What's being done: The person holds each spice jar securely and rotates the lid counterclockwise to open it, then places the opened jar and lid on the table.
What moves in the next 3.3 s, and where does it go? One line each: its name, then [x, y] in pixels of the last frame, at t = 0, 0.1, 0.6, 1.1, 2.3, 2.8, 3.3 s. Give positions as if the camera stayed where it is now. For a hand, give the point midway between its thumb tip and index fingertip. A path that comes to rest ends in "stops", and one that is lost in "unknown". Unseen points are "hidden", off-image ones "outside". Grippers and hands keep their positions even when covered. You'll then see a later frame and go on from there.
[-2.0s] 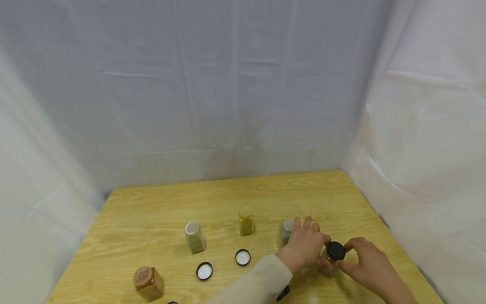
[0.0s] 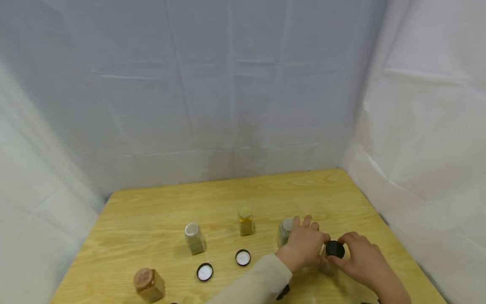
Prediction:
black jar lid: [335, 249] [335, 249] [335, 249] [334, 248] [359, 255] [352, 263] [351, 271]
right hand: [322, 248] [320, 247] [327, 249] [319, 246] [344, 249] [340, 258] [340, 265]

